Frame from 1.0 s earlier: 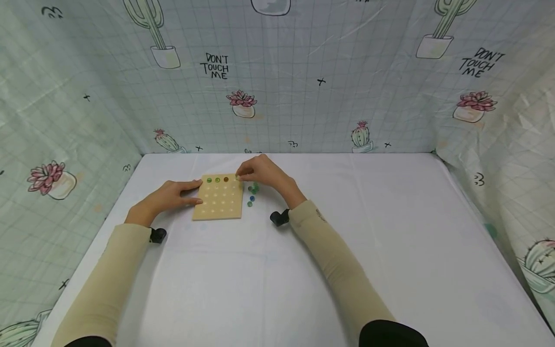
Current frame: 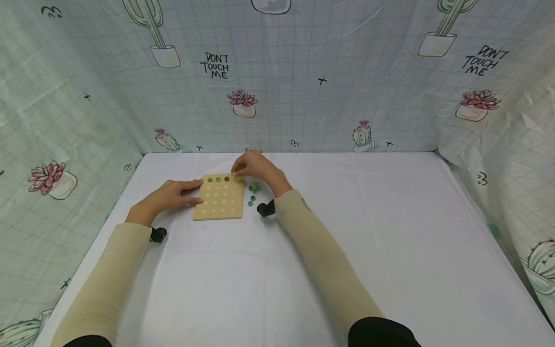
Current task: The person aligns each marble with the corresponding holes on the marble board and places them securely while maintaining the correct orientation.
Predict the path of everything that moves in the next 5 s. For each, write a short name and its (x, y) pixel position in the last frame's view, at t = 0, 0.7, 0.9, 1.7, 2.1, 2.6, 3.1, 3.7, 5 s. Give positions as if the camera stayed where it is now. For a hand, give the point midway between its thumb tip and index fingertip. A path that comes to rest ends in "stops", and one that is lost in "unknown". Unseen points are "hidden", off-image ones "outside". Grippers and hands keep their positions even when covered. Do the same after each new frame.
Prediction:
right hand: (231, 175) (231, 176) (231, 176) (232, 177) (232, 177) (233, 176) (243, 177) (254, 183) (256, 184)

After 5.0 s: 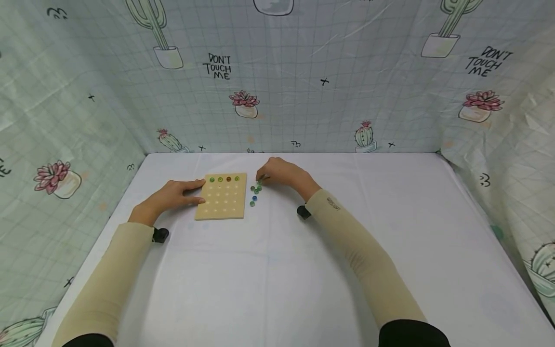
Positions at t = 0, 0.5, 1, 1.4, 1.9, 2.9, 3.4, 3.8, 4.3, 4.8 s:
light green glass marble: (258, 184) (259, 184) (258, 184) (256, 182) (250, 183) (238, 186) (230, 186) (227, 187) (226, 186) (220, 186)
right hand: (258, 184) (260, 184) (257, 184) (254, 183) (249, 184) (235, 187) (226, 187) (223, 188) (222, 186) (216, 185)

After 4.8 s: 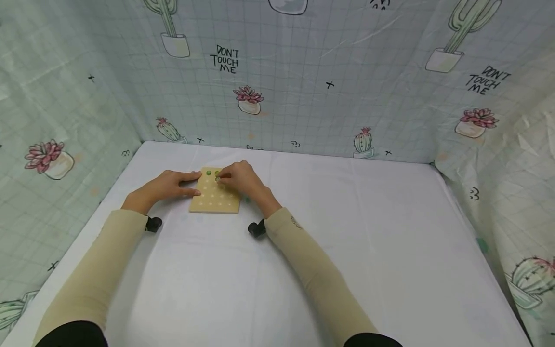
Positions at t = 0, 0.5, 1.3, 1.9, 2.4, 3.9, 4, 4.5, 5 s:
light green glass marble: (219, 180) (211, 180) stops
right hand: (215, 179) (206, 178) (203, 178) (203, 179) (208, 181) (254, 187) stops

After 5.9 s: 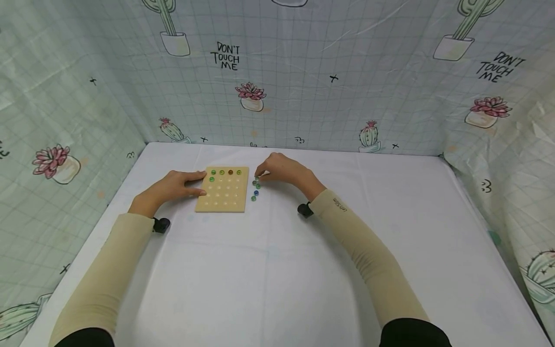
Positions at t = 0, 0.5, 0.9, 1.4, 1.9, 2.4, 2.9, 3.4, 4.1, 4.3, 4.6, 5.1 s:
dark green glass marble: (257, 179) (249, 179) (242, 178) (237, 179) (231, 180) (227, 180) (222, 180) stops
right hand: (255, 181) (247, 180) (241, 180) (235, 180) (228, 181) (224, 180) (219, 177) (217, 177) (217, 178) (217, 178) (217, 178) (223, 178)

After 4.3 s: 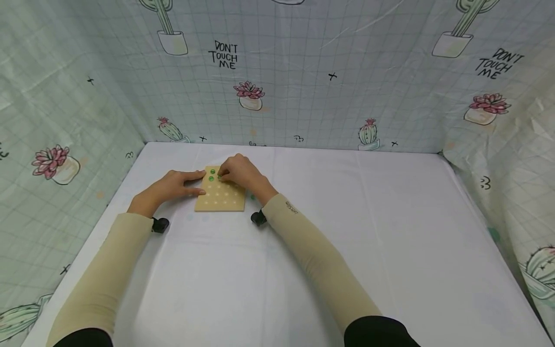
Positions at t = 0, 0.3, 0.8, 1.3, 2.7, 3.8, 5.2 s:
right hand: (216, 177) (216, 177) (222, 178) (246, 181) (251, 192) (253, 191) (250, 186)

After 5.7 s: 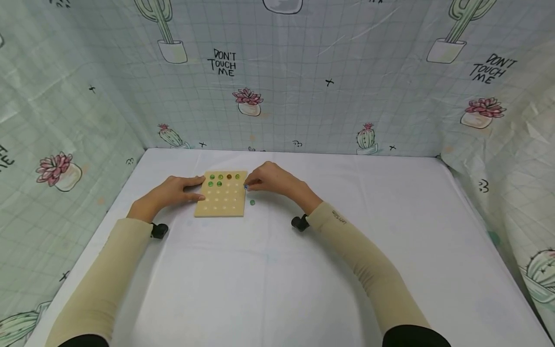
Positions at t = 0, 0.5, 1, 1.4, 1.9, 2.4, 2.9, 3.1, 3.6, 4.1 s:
blue glass marble: (247, 187) (242, 185) (238, 183) (235, 182) (233, 182) (230, 182) stops
right hand: (244, 189) (240, 187) (236, 186) (233, 185) (231, 183) (225, 184) stops

